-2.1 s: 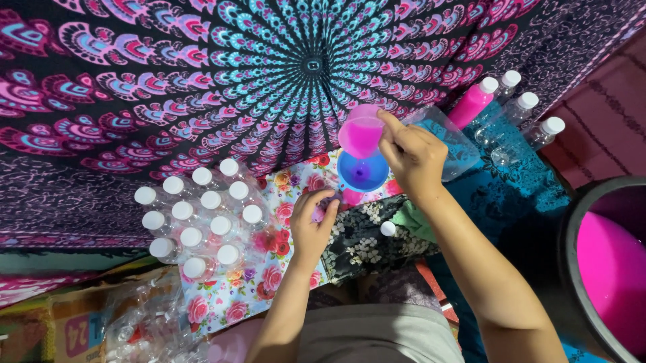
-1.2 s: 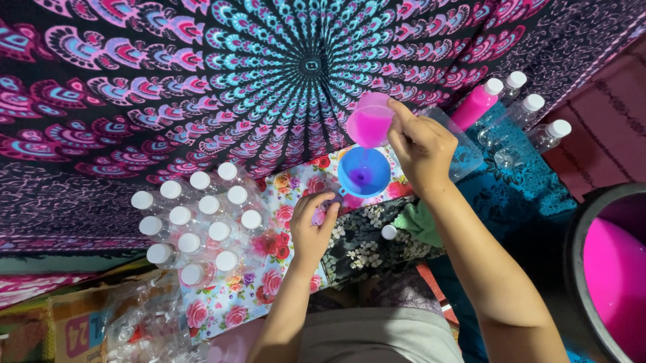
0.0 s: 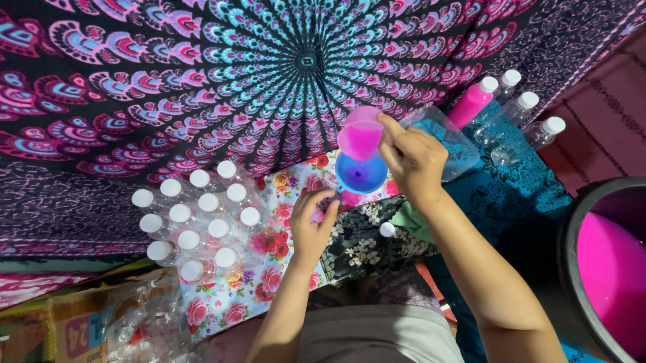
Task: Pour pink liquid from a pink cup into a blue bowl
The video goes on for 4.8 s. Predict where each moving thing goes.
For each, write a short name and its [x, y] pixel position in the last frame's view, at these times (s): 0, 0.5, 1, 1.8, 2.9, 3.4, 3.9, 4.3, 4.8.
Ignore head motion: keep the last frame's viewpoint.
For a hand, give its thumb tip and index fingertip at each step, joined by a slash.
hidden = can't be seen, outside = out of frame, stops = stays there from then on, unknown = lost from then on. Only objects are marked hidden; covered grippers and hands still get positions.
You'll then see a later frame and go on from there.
translucent pink measuring cup: [361, 134] [360, 121] [378, 116] [372, 135] [372, 120] [381, 125] [367, 134] [361, 128] [376, 119]
right hand: [390, 130]/[379, 118] [388, 118]/[380, 104] [407, 114]/[399, 99] [402, 135]/[392, 122] [404, 117]/[393, 104] [412, 124]/[403, 109] [396, 132]/[387, 120] [391, 126]/[380, 114] [407, 117]/[397, 102]

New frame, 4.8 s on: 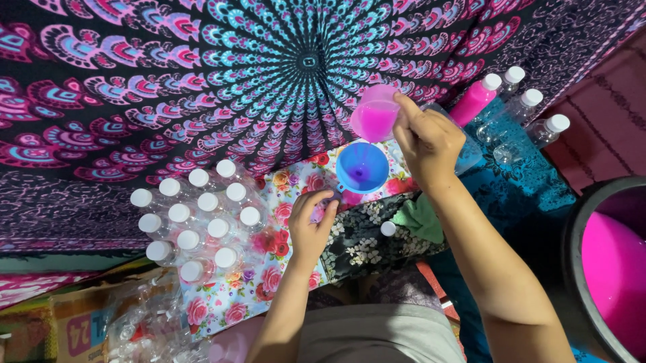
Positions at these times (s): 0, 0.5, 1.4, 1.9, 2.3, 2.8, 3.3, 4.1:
translucent pink measuring cup: [376, 114] [383, 121] [360, 129] [369, 125] [376, 131] [367, 140] [370, 143] [366, 139]
right hand: [408, 111]/[397, 96] [413, 120]/[406, 105] [388, 128]/[379, 116] [397, 125]/[387, 112] [405, 131]/[396, 117] [390, 140]/[384, 137] [392, 145]/[389, 132] [390, 142]/[386, 129]

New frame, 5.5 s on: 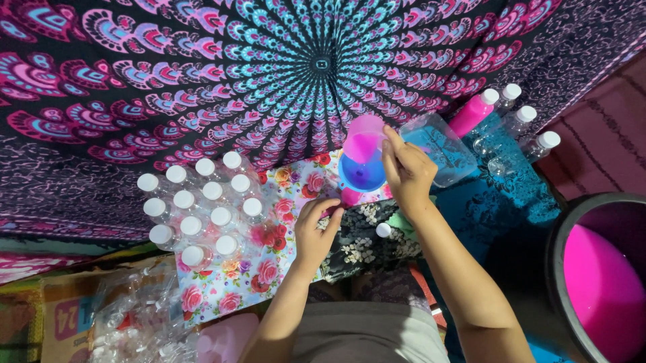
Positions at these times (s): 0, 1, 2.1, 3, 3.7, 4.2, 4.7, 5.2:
translucent pink measuring cup: [364, 139] [374, 145] [386, 128] [362, 141] [373, 127] [388, 129] [375, 141] [367, 132]
left hand: [342, 208]/[339, 201] [342, 194]/[340, 188] [342, 196]/[340, 190] stops
right hand: [389, 143]/[387, 130] [398, 150]/[396, 136] [411, 133]/[410, 118] [385, 145]/[383, 132] [398, 132]/[396, 118] [412, 134]/[412, 120] [401, 147]/[400, 133] [392, 137]/[391, 123]

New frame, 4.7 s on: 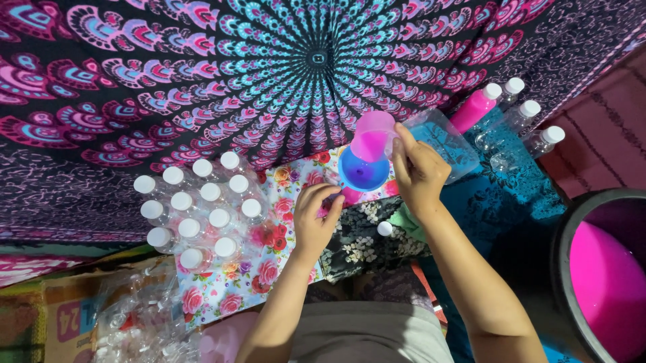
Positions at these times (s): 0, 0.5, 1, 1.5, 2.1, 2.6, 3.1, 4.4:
translucent pink measuring cup: [372, 136] [364, 127] [381, 119] [389, 130] [367, 132] [375, 123] [384, 133] [383, 125]
right hand: [399, 142]/[398, 128] [390, 132]/[388, 117] [406, 126]/[406, 111] [415, 136]/[413, 122] [392, 138]/[391, 122] [402, 129]/[401, 114] [411, 140]/[409, 126] [411, 133]/[408, 118]

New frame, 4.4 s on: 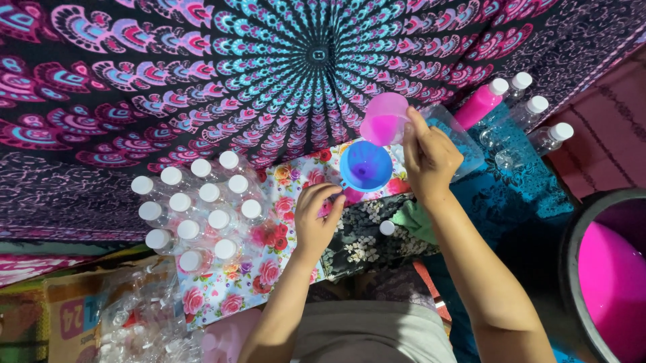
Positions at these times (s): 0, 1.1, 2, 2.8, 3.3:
translucent pink measuring cup: [385, 119] [368, 119] [382, 131] [372, 117] [389, 118]
right hand: [413, 127]/[411, 111] [395, 125]/[395, 110] [408, 141]/[409, 126] [400, 124]/[398, 109] [416, 126]/[415, 110]

